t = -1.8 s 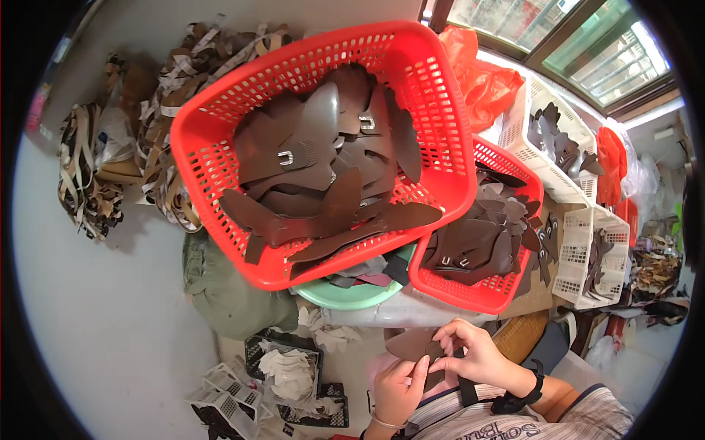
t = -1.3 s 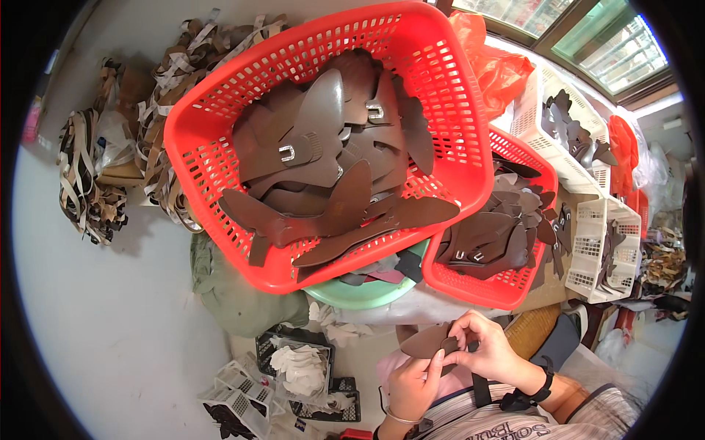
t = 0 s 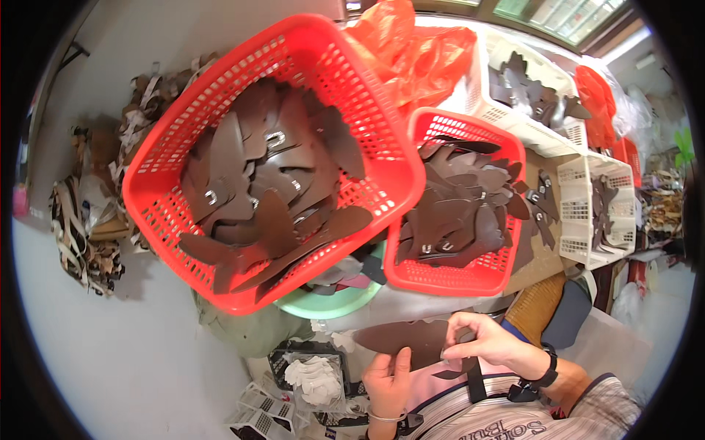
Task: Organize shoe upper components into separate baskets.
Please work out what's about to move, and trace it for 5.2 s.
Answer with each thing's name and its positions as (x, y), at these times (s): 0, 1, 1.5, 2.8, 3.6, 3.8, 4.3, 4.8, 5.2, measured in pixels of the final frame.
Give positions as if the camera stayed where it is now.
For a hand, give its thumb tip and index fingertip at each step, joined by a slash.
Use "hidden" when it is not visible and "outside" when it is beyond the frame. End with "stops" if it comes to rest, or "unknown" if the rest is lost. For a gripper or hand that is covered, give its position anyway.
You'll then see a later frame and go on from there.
brown leather shoe upper with buckle: (419, 342) (532, 378) (559, 401) (642, 232) stops
brown leather shoe upper with buckle: hidden hidden hidden hidden (589, 228) (603, 224) (619, 242) (634, 274) (633, 252)
right hand: (443, 350)/(450, 348) (501, 384)/(487, 380) (500, 399)/(489, 393) (593, 222)/(591, 212) (588, 234)/(593, 225) (607, 224)/(612, 221) (630, 247)/(629, 236) (637, 277)/(648, 269) (635, 279)/(639, 280)

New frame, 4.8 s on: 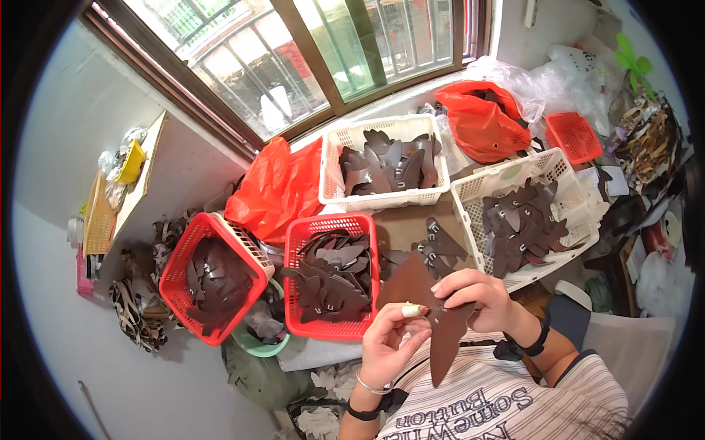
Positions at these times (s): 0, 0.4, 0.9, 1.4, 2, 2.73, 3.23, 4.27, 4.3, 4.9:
brown leather shoe upper with buckle: (432, 313) (425, 290) (424, 277) (426, 289) (428, 283) (426, 327) (416, 250) (415, 267) (412, 270) (406, 272)
left hand: (428, 333)/(418, 309) (433, 331)/(429, 315) (424, 317)/(417, 314) (429, 322)/(428, 307) (433, 323)/(430, 316) (426, 325)/(430, 318) (411, 269)/(417, 280) (399, 285)/(396, 289) (394, 287)/(391, 291) (407, 282)/(408, 281)
right hand: (444, 316)/(450, 306) (454, 316)/(452, 318) (448, 313)/(448, 315) (450, 318)/(445, 315) (452, 319)/(449, 313) (443, 329)/(445, 322) (423, 279)/(424, 252) (435, 271)/(431, 261) (430, 268)/(427, 260) (521, 251)/(515, 245)

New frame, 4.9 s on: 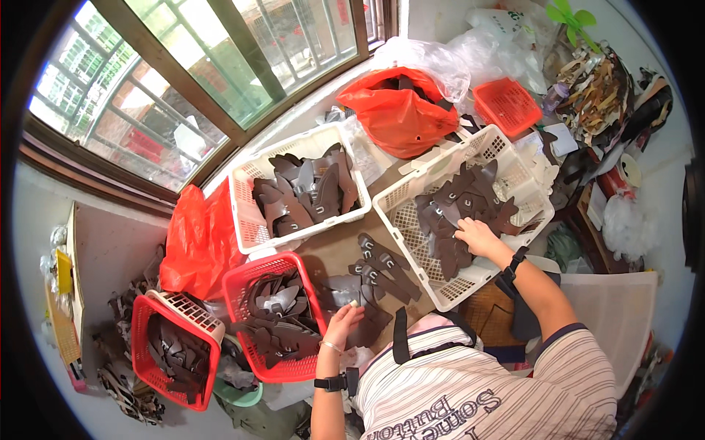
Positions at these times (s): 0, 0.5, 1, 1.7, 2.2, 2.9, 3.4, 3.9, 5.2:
brown leather shoe upper with buckle: (452, 240) (437, 265) (401, 321) (393, 343) (370, 392) (378, 389) (372, 376) (370, 374) (366, 313)
left hand: (354, 307)/(356, 303) (380, 330)/(378, 313) (393, 367)/(389, 358) (386, 376)/(375, 376) (383, 399)/(378, 393) (380, 387)/(378, 376) (375, 395)/(371, 386) (374, 386)/(368, 379) (362, 295)/(364, 306)
right hand: (469, 243)/(461, 239) (458, 305)/(454, 304) (418, 358)/(417, 357) (409, 371)/(406, 371) (400, 396)/(399, 398) (406, 386)/(405, 391) (405, 385)/(409, 394) (402, 376)/(401, 377) (391, 302)/(385, 294)

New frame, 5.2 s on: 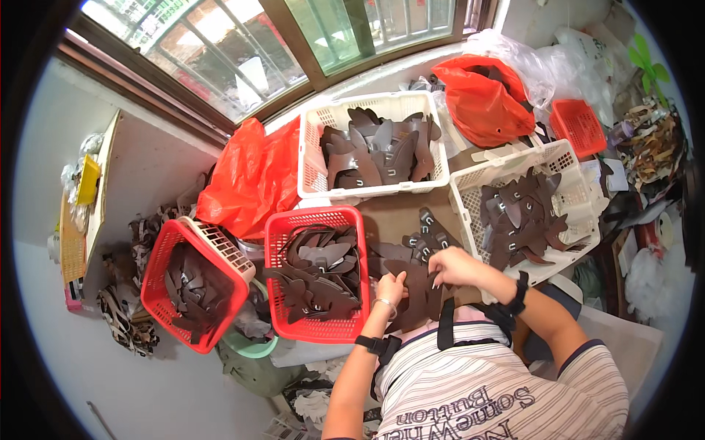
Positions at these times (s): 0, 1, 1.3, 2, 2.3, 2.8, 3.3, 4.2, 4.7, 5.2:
brown leather shoe upper with buckle: (414, 288) (403, 279) (403, 279) (403, 279) (403, 279) (403, 279) (403, 279) (403, 279) hidden hidden
brown leather shoe upper with buckle: hidden (498, 241) (515, 257) (481, 319) (472, 334) (468, 335) (465, 331) (422, 307) (412, 279) (402, 278)
left hand: (404, 270)/(404, 281) (410, 281)/(411, 270) (421, 292)/(426, 278) (449, 346)/(445, 340) (446, 367)/(448, 351) (442, 361)/(439, 353) (433, 357)/(427, 347) (406, 299)/(413, 295) (401, 277)/(399, 274) (397, 276)/(391, 255)
right hand: (437, 283)/(434, 273) (511, 251)/(504, 239) (521, 261)/(521, 257) (479, 335)/(487, 339) (470, 346)/(471, 347) (461, 355)/(462, 357) (454, 347)/(457, 350) (429, 314)/(425, 297) (433, 282)/(435, 269) (515, 195)/(506, 184)

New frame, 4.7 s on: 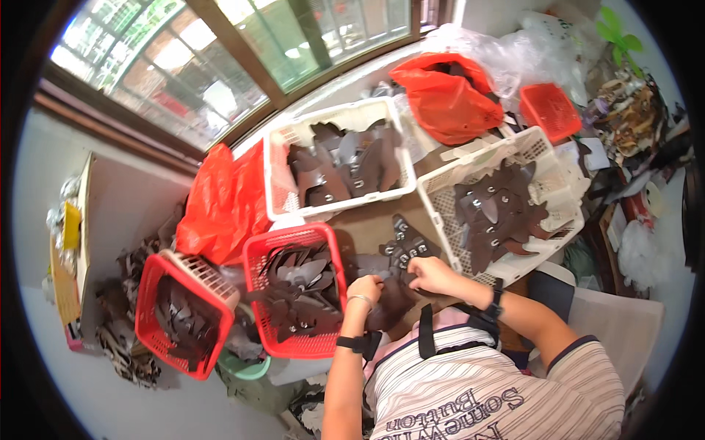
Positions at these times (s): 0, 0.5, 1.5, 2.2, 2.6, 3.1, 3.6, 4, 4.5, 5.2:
brown leather shoe upper with buckle: hidden (495, 195) (447, 301) (420, 339) (423, 369) (422, 381) (419, 374) (420, 363) (391, 365) (388, 288)
left hand: (382, 285)/(380, 283) (378, 285)/(369, 265) (432, 355)/(436, 331) (407, 368)/(404, 363) (413, 365)/(413, 355) (413, 366)/(412, 359) (404, 375)/(399, 365) (411, 367)/(403, 362) (392, 350)/(385, 338) (374, 282)/(367, 285)
right hand: (413, 288)/(413, 274) (488, 189)/(477, 179) (470, 326)/(477, 332) (432, 367)/(431, 365) (444, 368)/(450, 369) (438, 372)/(446, 372) (438, 362)/(443, 369) (434, 366)/(438, 370) (417, 338)/(398, 331) (406, 271)/(405, 268)

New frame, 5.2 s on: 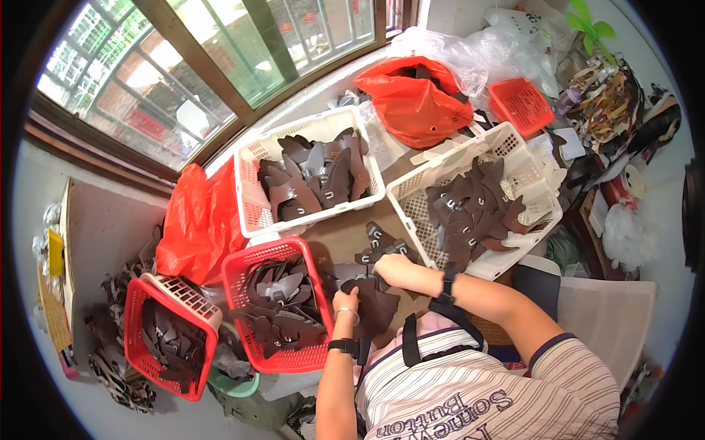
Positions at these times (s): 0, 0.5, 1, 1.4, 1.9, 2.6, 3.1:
brown shoe upper with ribbed strap: hidden (459, 239) (459, 239) (462, 237) (442, 265) (401, 313) (388, 322)
left hand: (356, 290)/(349, 294) (352, 300)/(347, 292) (316, 326)/(317, 316) (324, 319)/(325, 308) (365, 304)/(376, 284) (362, 342)/(380, 323) (354, 346)/(374, 327)
right hand: (386, 277)/(385, 274) (472, 237)/(463, 227) (460, 240)/(453, 237) (467, 241)/(463, 237) (445, 221)/(437, 205) (406, 249)/(403, 230) (398, 260)/(394, 240)

